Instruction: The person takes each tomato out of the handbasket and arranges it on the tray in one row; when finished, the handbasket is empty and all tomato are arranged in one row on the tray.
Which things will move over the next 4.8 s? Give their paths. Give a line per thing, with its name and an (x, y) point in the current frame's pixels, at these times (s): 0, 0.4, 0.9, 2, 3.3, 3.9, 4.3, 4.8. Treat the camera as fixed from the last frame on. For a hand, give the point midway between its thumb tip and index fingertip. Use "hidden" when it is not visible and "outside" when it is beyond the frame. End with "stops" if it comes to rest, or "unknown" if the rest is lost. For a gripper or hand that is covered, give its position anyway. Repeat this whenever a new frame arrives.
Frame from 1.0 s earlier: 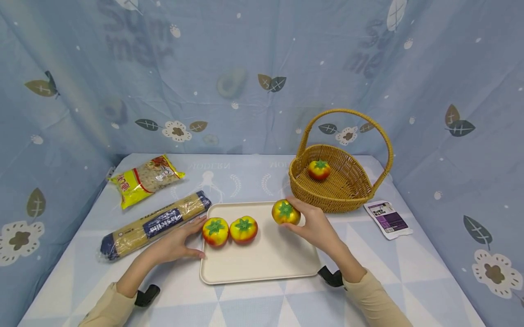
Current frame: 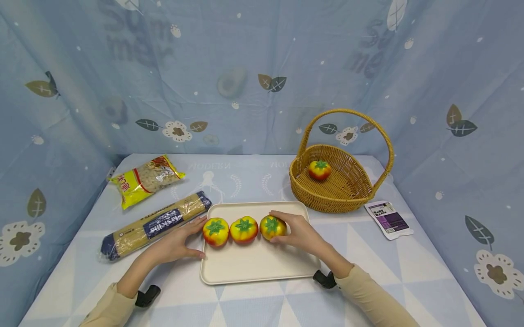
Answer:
right hand: (268, 228) (267, 229) (267, 230) (267, 228) (309, 186) (320, 174) (324, 170) (326, 172)

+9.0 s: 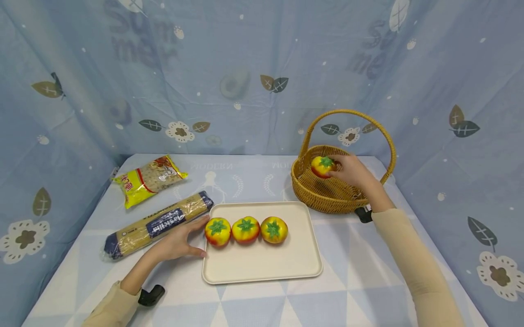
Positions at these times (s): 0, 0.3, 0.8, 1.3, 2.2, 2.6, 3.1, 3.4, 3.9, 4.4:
yellow-red tomato: (323, 166) (322, 166) (318, 173) (313, 183) (306, 208) (305, 215) (302, 226) stops
right hand: (326, 165) (326, 166) (322, 174) (317, 184) (311, 209) (309, 217) (305, 226) stops

